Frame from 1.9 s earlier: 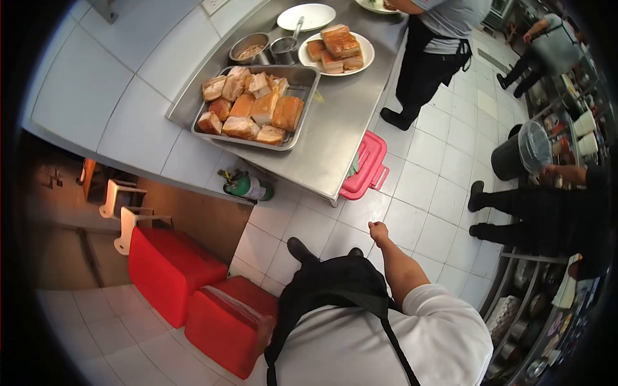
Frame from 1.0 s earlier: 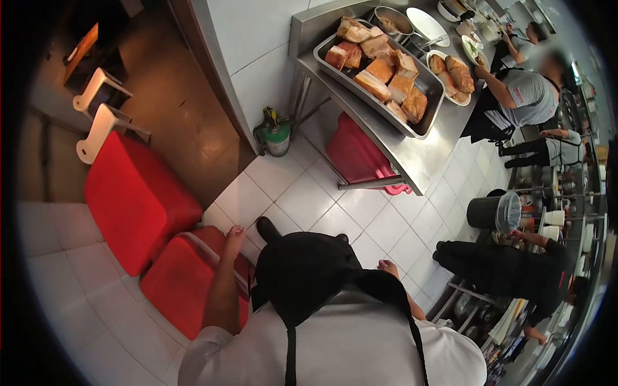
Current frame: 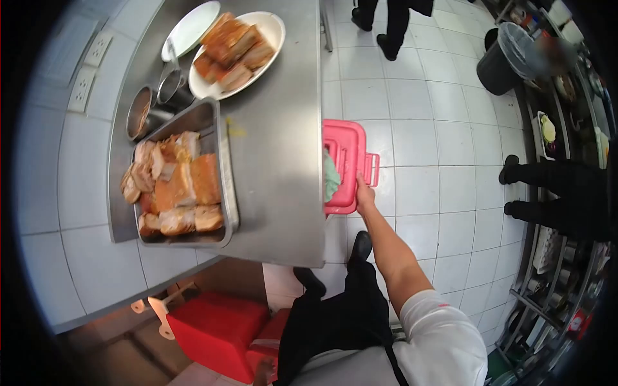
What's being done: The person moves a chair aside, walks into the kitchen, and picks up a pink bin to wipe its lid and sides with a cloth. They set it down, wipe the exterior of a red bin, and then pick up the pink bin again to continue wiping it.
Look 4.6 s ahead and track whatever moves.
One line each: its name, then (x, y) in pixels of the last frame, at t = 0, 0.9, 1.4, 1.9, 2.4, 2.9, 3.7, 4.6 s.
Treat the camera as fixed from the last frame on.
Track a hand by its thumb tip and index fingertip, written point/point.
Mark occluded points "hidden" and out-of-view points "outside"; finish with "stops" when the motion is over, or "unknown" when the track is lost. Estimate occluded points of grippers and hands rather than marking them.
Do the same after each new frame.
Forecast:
pink lidded plastic bin: (344, 162) (400, 172) (421, 233) (378, 275) (333, 294) (290, 295) (215, 279) (198, 251)
light green cloth: (330, 176) (391, 223) (381, 282) (319, 326) (269, 330) (217, 320) (146, 301) (136, 301)
left hand: (271, 355)/(271, 354) (232, 307)/(231, 300) (200, 292)/(201, 289) (178, 287)/(181, 287) (149, 265)/(150, 262) (131, 238)/(132, 237) (154, 289)/(161, 278) (138, 270)/(137, 262)
right hand: (358, 171)/(355, 181) (398, 253)/(388, 243) (363, 297)/(365, 281) (305, 335)/(309, 321) (255, 331)/(261, 325) (205, 319)/(212, 310) (151, 306)/(156, 299) (139, 300)/(142, 304)

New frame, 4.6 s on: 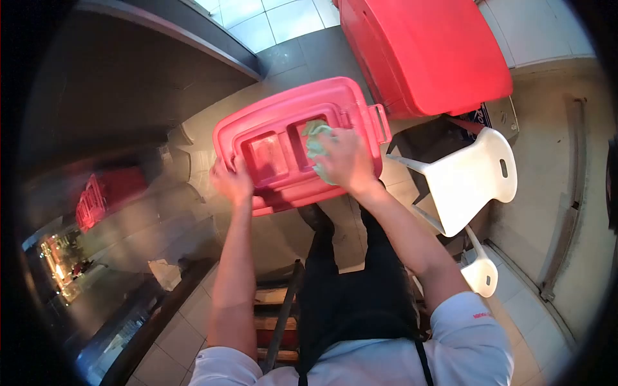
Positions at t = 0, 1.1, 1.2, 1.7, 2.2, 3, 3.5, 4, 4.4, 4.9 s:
pink lidded plastic bin: (290, 150) (304, 145) (304, 145) (308, 137) (319, 138) hidden hidden hidden (315, 141) (312, 140)
light green cloth: (319, 147) (368, 147) (363, 112) (359, 114) (401, 156) (372, 116) (377, 97) (380, 105) (368, 98) (377, 116)
left hand: (243, 160)/(221, 158) (306, 127)/(267, 119) stops
right hand: (330, 154)/(336, 140) (363, 153)/(368, 134) (351, 127)/(361, 107) (354, 123)/(350, 110) (399, 158)/(397, 151) (377, 101)/(372, 104) (385, 107)/(384, 105) (385, 118)/(383, 112) (374, 114)/(370, 105) (375, 133)/(371, 124)

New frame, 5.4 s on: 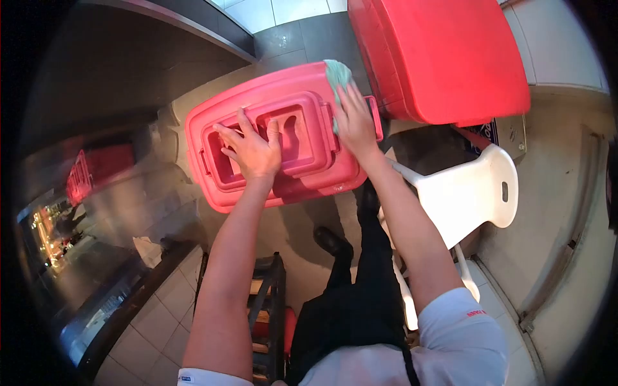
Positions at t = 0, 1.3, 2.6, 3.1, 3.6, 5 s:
pink lidded plastic bin: (280, 137) (233, 143) (233, 151) (246, 148) (247, 146) (249, 155)
light green cloth: (338, 81) (256, 81) (178, 130) (179, 137) (196, 182) (236, 200)
left hand: (273, 119)/(236, 110) (267, 122)/(233, 111) (191, 149)/(183, 136) (191, 140)/(186, 128) (216, 187)/(197, 177) (261, 200)/(244, 190)
right hand: (337, 108)/(340, 88) (265, 85)/(254, 79) (238, 110)/(233, 89) (238, 111)/(238, 92) (235, 110)/(239, 91) (233, 109)/(239, 91)

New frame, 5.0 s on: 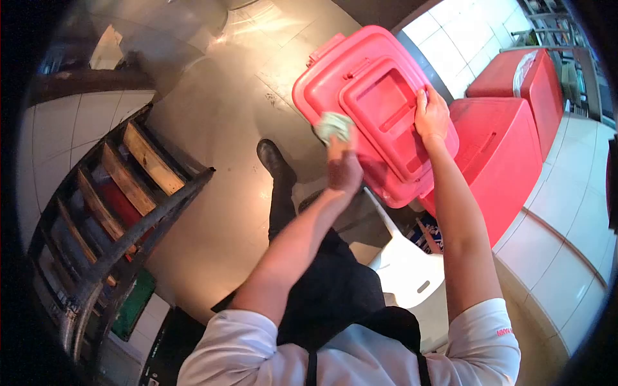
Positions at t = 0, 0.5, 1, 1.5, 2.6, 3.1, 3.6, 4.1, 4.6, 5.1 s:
pink lidded plastic bin: (379, 116) (412, 124) (407, 142) (404, 144) (409, 143) (412, 146) (413, 140) (405, 143) (407, 142) (411, 145)
light green cloth: (333, 127) (402, 196) (422, 193) (410, 218) (432, 206) (409, 213) (435, 198) (441, 192) (444, 168) (426, 181)
left hand: (355, 154)/(357, 133) (394, 194)/(393, 182) (404, 133)/(418, 100) (401, 131)/(416, 101) (401, 133)/(417, 104) (401, 135)/(417, 104) (399, 133)/(416, 104) (396, 132)/(412, 101) (402, 138)/(414, 102) (402, 137)/(419, 105)
right hand: (421, 90)/(429, 85) (432, 193)/(428, 178) (410, 193)/(422, 193) (397, 215)/(400, 211) (424, 196)/(431, 195) (421, 212)/(418, 211) (433, 181)/(437, 189) (447, 189)/(444, 178) (446, 175)/(439, 167) (429, 188)/(420, 184)

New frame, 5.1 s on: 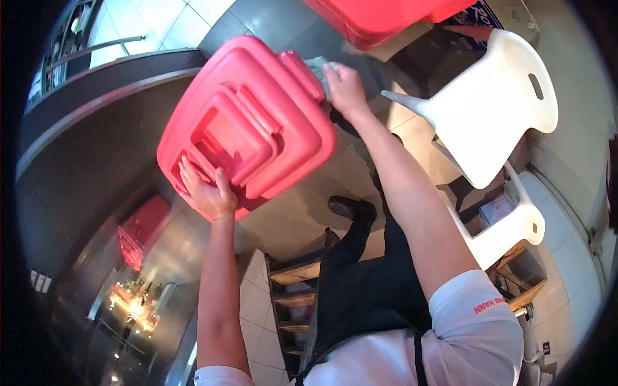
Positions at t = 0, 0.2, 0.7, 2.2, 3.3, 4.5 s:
pink lidded plastic bin: (245, 127) (241, 144) (235, 176) (263, 170) (261, 180) (260, 182)
light green cloth: (319, 71) (358, 106) (297, 133) (317, 136) (311, 130) (293, 139)
left hand: (223, 165)/(183, 157) (219, 168)/(181, 163) (214, 170)/(176, 166) (229, 196)/(209, 201) (235, 186)/(211, 193) (236, 182)/(219, 175)
right hand: (330, 66)/(327, 78) (370, 89)/(353, 84) (296, 151)/(303, 128) (309, 146)/(314, 136) (304, 139)/(301, 121) (278, 152)/(279, 151)

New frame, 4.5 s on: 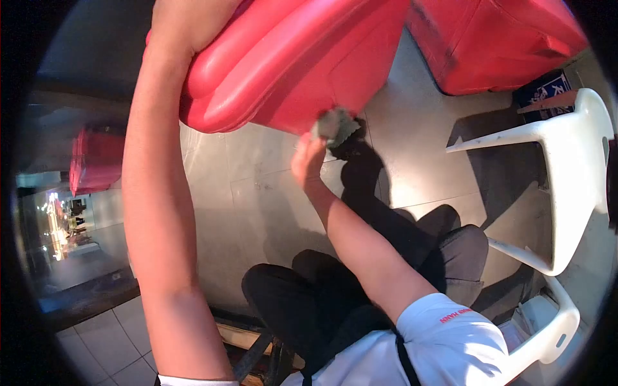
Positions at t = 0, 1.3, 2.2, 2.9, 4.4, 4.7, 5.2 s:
pink lidded plastic bin: (295, 58) (322, 51) (308, 58) (281, 50) (263, 41) (265, 37) (280, 37)
light green cloth: (336, 128) (357, 129) (389, 57) (396, 17) (267, 134) (240, 128) (281, 120)
left hand: outside outside outside outside (286, 114)/(270, 101) (269, 103)/(252, 88) (272, 114)/(277, 102)
right hand: (306, 133)/(305, 136) (331, 97)/(349, 82) (366, 43)/(380, 32) (373, 3)/outside outside outside outside

